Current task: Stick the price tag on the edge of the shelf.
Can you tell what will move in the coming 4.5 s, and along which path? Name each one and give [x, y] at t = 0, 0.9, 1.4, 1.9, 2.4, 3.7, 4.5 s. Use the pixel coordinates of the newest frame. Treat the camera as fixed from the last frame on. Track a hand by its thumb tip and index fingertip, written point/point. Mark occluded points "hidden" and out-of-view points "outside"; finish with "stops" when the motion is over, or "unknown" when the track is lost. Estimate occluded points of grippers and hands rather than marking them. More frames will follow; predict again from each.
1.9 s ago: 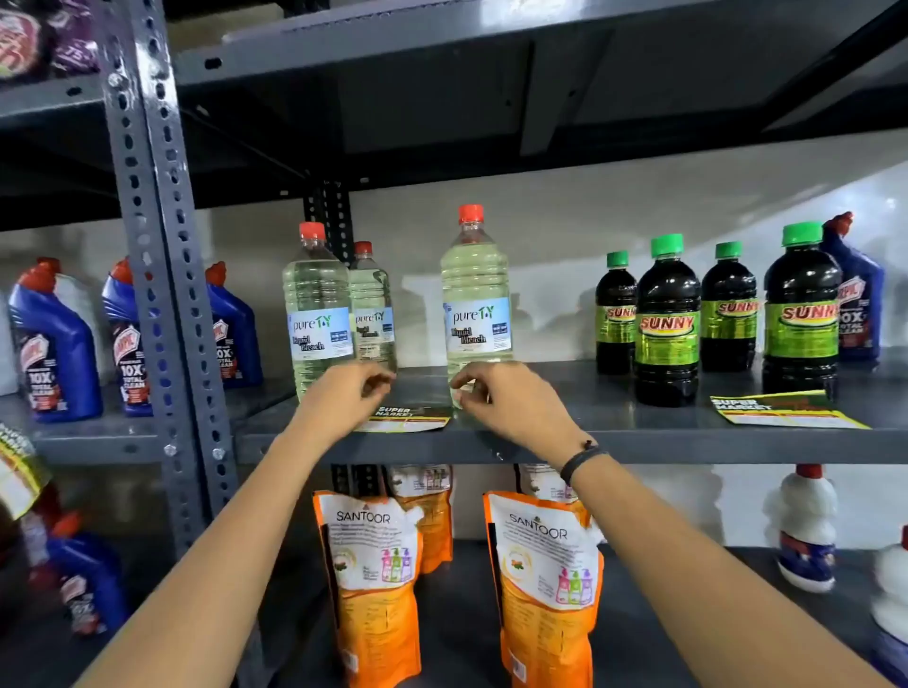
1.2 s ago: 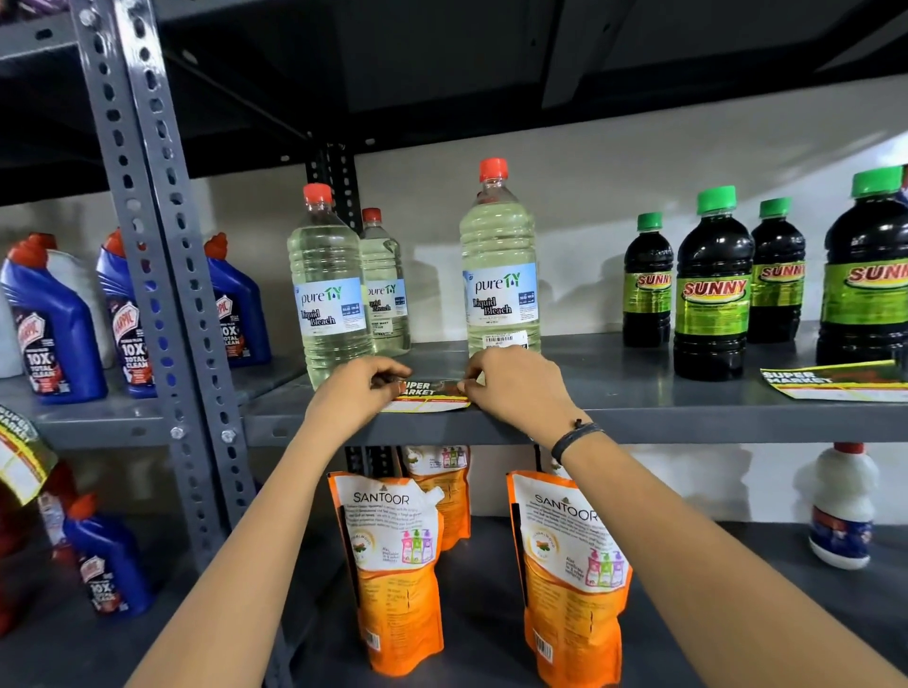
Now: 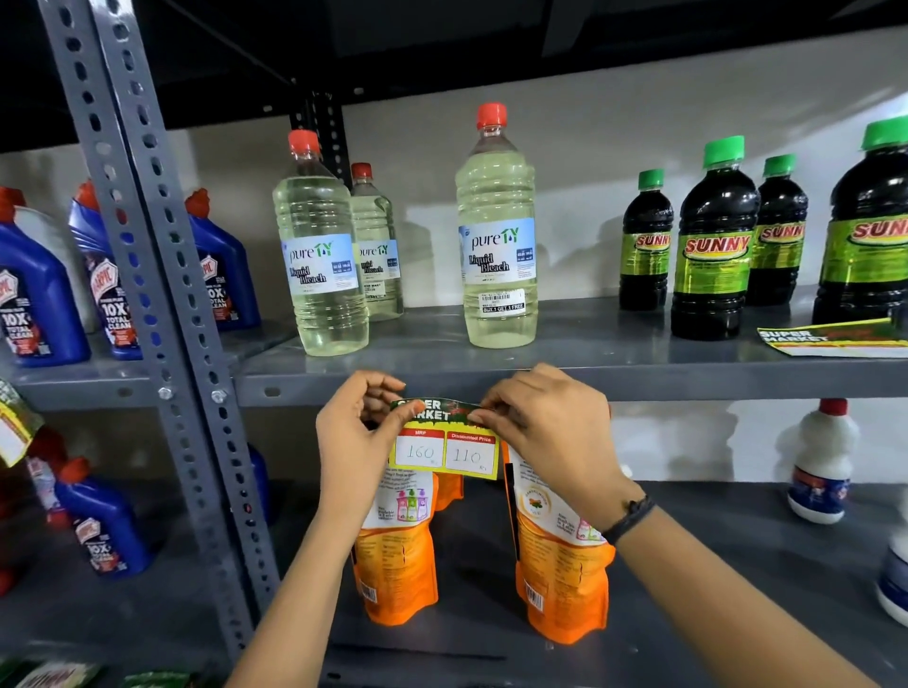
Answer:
yellow price tag marked 160/110: [444, 437] [446, 432] [452, 410] [455, 411] [455, 411] [553, 405] [553, 405]
yellow price tag marked 150/75: [837, 338] [837, 338] [837, 338] [837, 338] [837, 338] [823, 346] [869, 322]
left hand: [418, 402]/[402, 384] [416, 396]/[402, 389] [423, 372]/[407, 368] [455, 363]/[451, 367] [462, 365]/[452, 368] [767, 317]/[764, 320] [816, 273]/[794, 275]
right hand: [469, 409]/[487, 409] [467, 401]/[488, 405] [472, 372]/[494, 369] [476, 372]/[490, 362] [483, 369]/[489, 364] [875, 325]/[904, 318] outside

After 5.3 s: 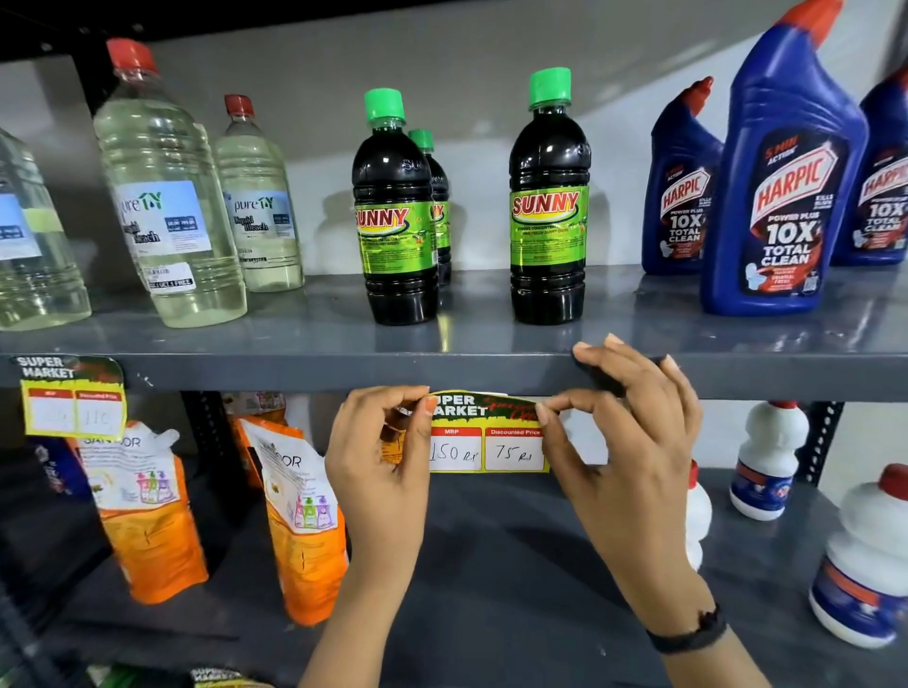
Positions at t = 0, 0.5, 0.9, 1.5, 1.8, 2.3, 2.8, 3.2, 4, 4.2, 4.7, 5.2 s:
yellow price tag marked 150/75: [482, 431] [485, 430] [485, 433] [487, 433] [486, 429] [487, 404] [487, 404] [491, 403] [481, 405] stops
left hand: [423, 395]/[425, 386] [427, 394]/[422, 386] [426, 397]/[421, 389] [425, 401]/[425, 393] [427, 392]/[427, 385] [427, 360]/[426, 359] [497, 348]/[497, 346] [492, 352]/[498, 342] [807, 372]/[806, 359] outside outside outside
right hand: [550, 401]/[556, 404] [549, 392]/[555, 396] [547, 395]/[553, 397] [546, 398]/[552, 400] [552, 392]/[555, 394] [550, 357]/[559, 358] [550, 360]/[561, 343] [551, 363]/[561, 345] outside outside outside outside

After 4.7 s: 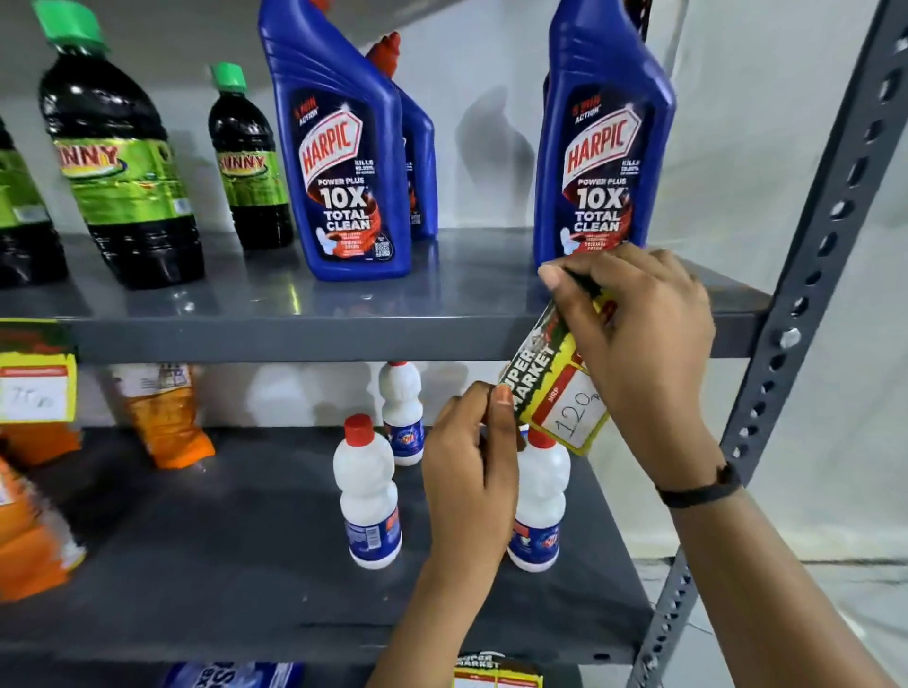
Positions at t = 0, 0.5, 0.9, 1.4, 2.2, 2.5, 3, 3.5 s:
yellow price tag marked 120/90: [565, 376] [536, 375] [482, 405] [483, 403] [478, 371] [476, 364] [481, 366] [504, 377]
left hand: [503, 391]/[515, 415] [477, 366]/[473, 414] [421, 345]/[406, 390] [428, 346]/[406, 388] [422, 308]/[401, 355] [447, 303]/[423, 291] [483, 305]/[467, 317] [482, 306]/[465, 314]
right hand: [549, 257]/[552, 263] [548, 256]/[552, 271] [545, 328]/[563, 353] [544, 331]/[564, 355] [545, 293]/[563, 320] [541, 289]/[554, 297] [549, 289]/[557, 304] [549, 292]/[560, 311]

